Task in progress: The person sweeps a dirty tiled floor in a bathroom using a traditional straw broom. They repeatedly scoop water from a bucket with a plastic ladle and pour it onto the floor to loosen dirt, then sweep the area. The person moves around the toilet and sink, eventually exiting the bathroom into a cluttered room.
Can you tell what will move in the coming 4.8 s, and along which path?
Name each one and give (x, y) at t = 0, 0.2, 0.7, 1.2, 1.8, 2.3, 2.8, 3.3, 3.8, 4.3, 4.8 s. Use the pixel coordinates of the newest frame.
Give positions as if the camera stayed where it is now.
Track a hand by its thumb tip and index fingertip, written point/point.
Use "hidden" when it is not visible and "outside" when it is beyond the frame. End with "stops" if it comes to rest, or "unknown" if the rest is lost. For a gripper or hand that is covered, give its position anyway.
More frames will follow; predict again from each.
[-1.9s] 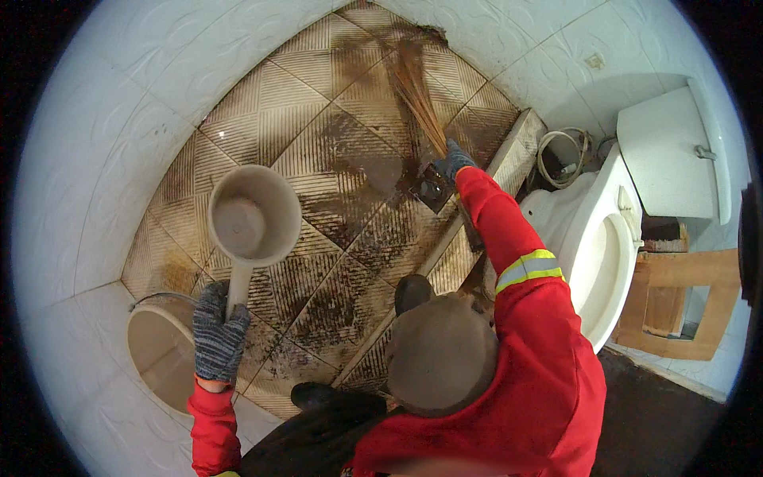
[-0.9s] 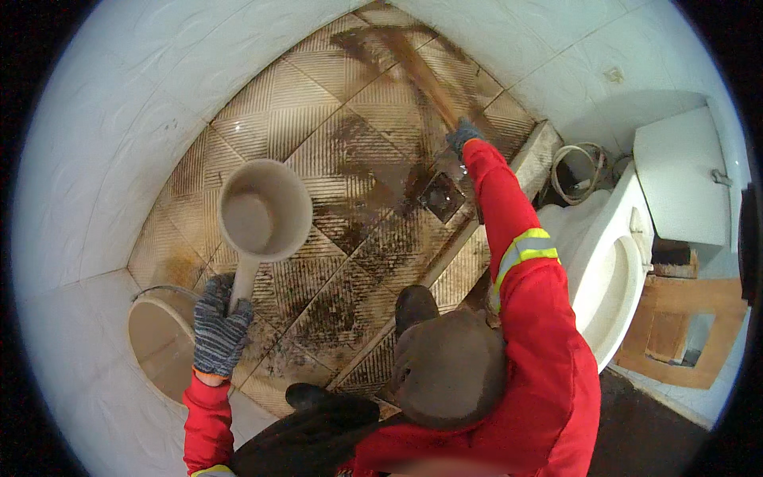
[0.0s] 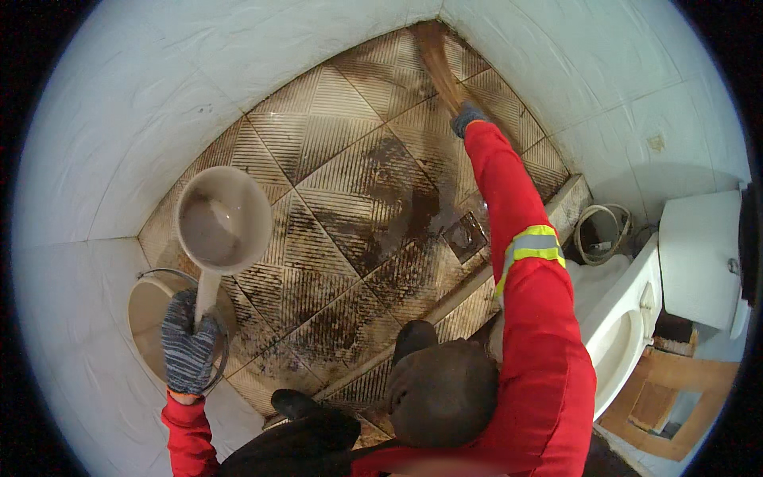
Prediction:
brown straw broom with yellow band: (452, 98) (470, 98) (418, 160) (408, 196) (387, 225) (393, 216) (438, 225) (409, 220) (404, 224) (392, 236) (396, 229)
beige plastic water ladle: (223, 227) (231, 219) (104, 312) (176, 333) (167, 314) (126, 225) (213, 83) (103, 262) (176, 337) (189, 319) (115, 312)
left hand: (205, 318)/(197, 296) (213, 314)/(204, 290) (130, 392)/(113, 374) (185, 359)/(174, 342) (163, 363)/(169, 361) (109, 265)/(110, 259) (240, 96)/(223, 107) (109, 331)/(109, 320) (187, 362)/(178, 352) (198, 345)/(192, 335) (111, 388)/(115, 379)
right hand: (455, 122)/(467, 108) (473, 124)/(485, 113) (436, 215)/(445, 187) (426, 251)/(434, 221) (405, 267)/(418, 229) (402, 262)/(423, 219) (437, 273)/(463, 235) (417, 267)/(432, 232) (407, 269)/(420, 234) (401, 278)/(419, 239) (398, 270)/(423, 231)

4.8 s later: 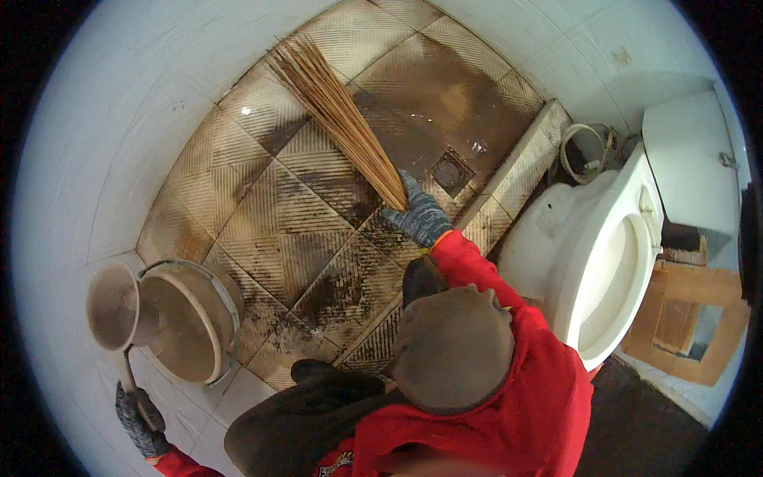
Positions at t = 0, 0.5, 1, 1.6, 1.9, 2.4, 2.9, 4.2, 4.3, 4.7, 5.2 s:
brown straw broom with yellow band: (378, 173) (415, 153) (478, 170) (528, 188) (489, 235) (533, 212) (504, 260) (339, 235) (356, 228) (333, 235) (340, 222)
beige plastic water ladle: (120, 312) (247, 73) (395, 4) (273, 114) (264, 129) (250, 124) (245, 143) (192, 150) (207, 144) (199, 156) (203, 155)
left hand: (126, 391)/(129, 382) (240, 99)/(231, 112) (380, 50)/(372, 28) (253, 174)/(243, 154) (256, 189)/(247, 169) (245, 186)/(236, 174) (242, 197)/(231, 183) (200, 211)/(186, 198) (208, 207)/(194, 194) (204, 214)/(191, 203) (201, 217)/(188, 207)
right hand: (388, 212)/(405, 171) (415, 195)/(442, 159) (469, 204)/(498, 180) (514, 199)/(532, 182) (487, 263)/(505, 238) (517, 244)/(539, 225) (498, 285)/(520, 259) (339, 267)/(354, 251) (346, 263)/(360, 250) (321, 257)/(331, 251) (320, 243)/(329, 234)

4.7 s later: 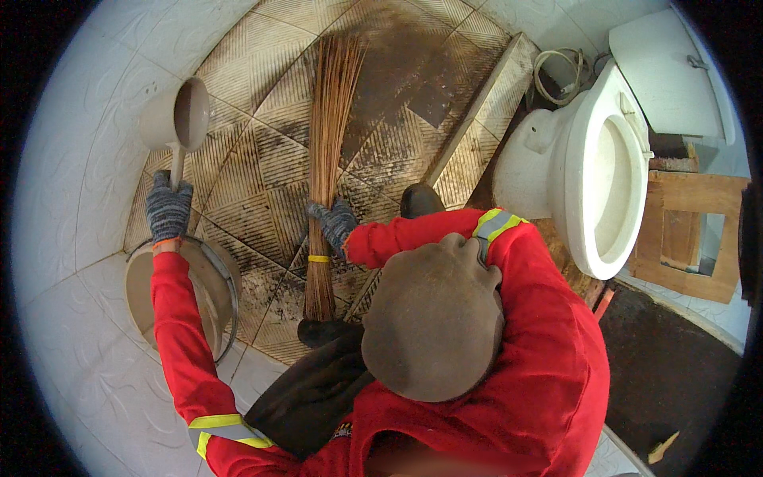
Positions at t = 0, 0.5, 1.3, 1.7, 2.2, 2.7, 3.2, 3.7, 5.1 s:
brown straw broom with yellow band: (323, 179) (328, 161) (314, 152) (314, 153) (307, 156) (298, 171) (295, 171) (304, 167) (304, 169)
beige plastic water ladle: (178, 118) (181, 116) (175, 128) (179, 127) (175, 130) (179, 131) (176, 139) (184, 132) (187, 132)
left hand: (187, 176)/(172, 169) (184, 179)/(170, 173) (181, 189)/(166, 181) (182, 191)/(166, 182) (180, 194)/(163, 184) (180, 198)/(164, 187) (183, 199)/(167, 189) stops
right hand: (313, 203)/(323, 197) (311, 185)/(319, 176) (301, 191)/(310, 179) (303, 194)/(311, 180) (301, 199)/(310, 184) (293, 216)/(305, 192) (295, 214)/(306, 194) stops

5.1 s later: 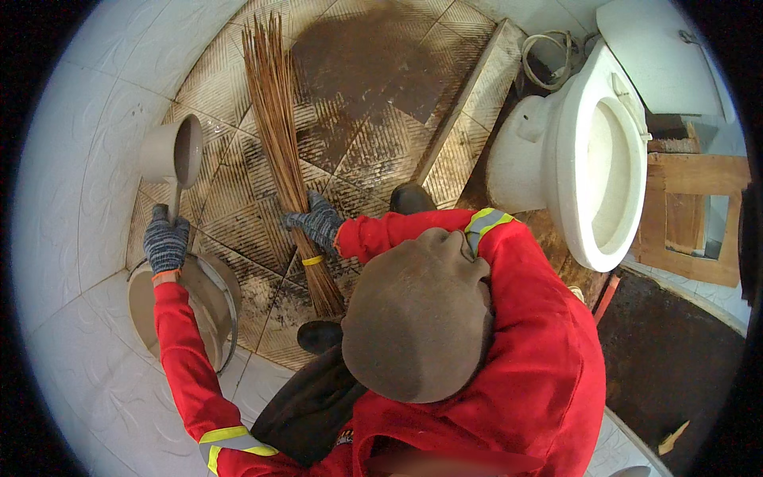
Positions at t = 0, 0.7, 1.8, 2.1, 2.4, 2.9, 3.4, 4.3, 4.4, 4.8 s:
brown straw broom with yellow band: (290, 179) (299, 173) (305, 163) (265, 129) (250, 56) outside (548, 29) (535, 25) (523, 28) (541, 29)
beige plastic water ladle: (173, 154) (180, 143) (186, 136) (161, 132) (140, 141) stops
left hand: (179, 219)/(160, 207) (185, 213)/(168, 201) (184, 212)/(169, 204) (174, 201)/(158, 193) (156, 206)/(141, 202) stops
right hand: (284, 219)/(296, 199) (291, 211)/(303, 191) (286, 184)/(298, 159) (260, 126)/(251, 109) (251, 61)/(244, 40) outside outside/(553, 2) outside outside/(541, 0) (528, 3)/(546, 5)

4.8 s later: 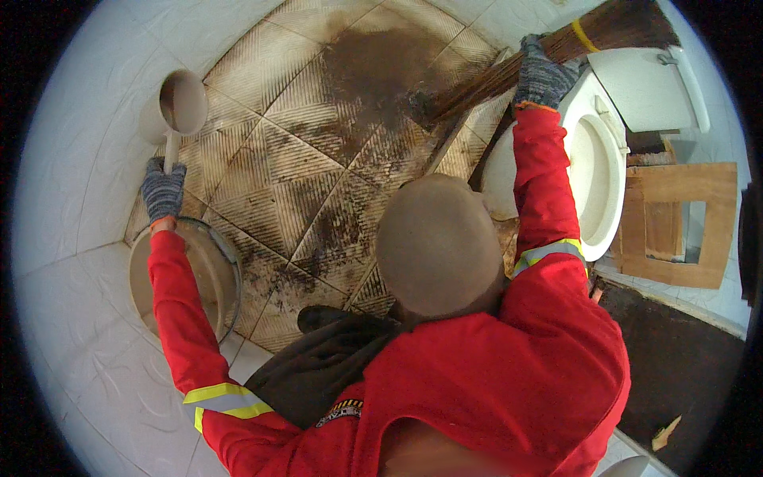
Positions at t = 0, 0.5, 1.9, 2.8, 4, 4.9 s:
brown straw broom with yellow band: (534, 57) (566, 50) (316, 113) (315, 166) (336, 142) (345, 143)
beige plastic water ladle: (174, 107) (170, 111) (181, 118) (200, 109) (195, 118) (189, 280)
left hand: (176, 165)/(164, 162) (174, 168)/(161, 164) (180, 174)/(165, 170) (193, 175)/(180, 168) (188, 192)/(173, 180) (207, 295)/(197, 293)
right hand: (527, 37)/(540, 39) (562, 25)/(586, 27) (308, 143)/(311, 135) (318, 211)/(313, 206) (328, 182)/(321, 180) (358, 169)/(334, 164)

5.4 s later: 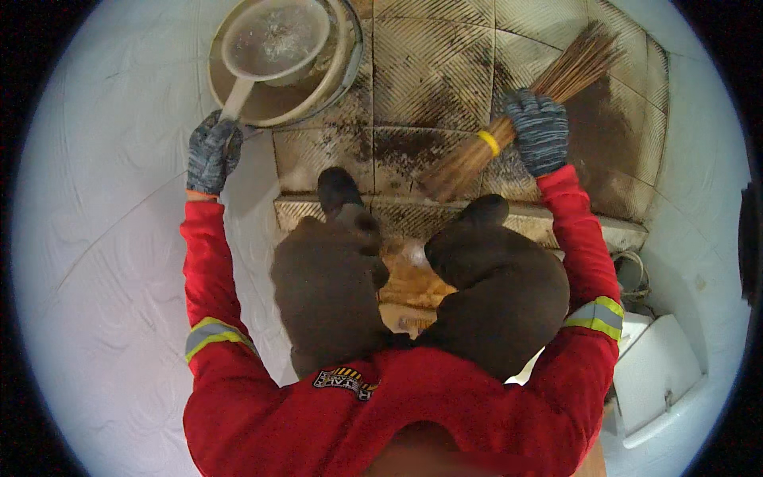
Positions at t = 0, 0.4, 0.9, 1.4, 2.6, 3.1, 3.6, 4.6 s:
brown straw broom with yellow band: (529, 107) (601, 151) (603, 197) (586, 213) (571, 214) (556, 234) (580, 137) (534, 75)
beige plastic water ladle: (273, 42) (202, 168) (286, 179) (322, 155) (268, 29) outside outside outside
left hand: (227, 119)/(232, 121) (189, 285)/(198, 285) (287, 229)/(280, 227) (352, 213)/(335, 210) (258, 90)/(263, 95) (255, 6)/(242, 5) outside (245, 49)/(241, 36)
right hand: (518, 117)/(511, 99) (598, 178)/(588, 142) (593, 219)/(598, 199) (569, 242)/(583, 217) (570, 267)/(588, 221) (544, 304)/(546, 266) (578, 194)/(610, 153) (534, 107)/(541, 106)

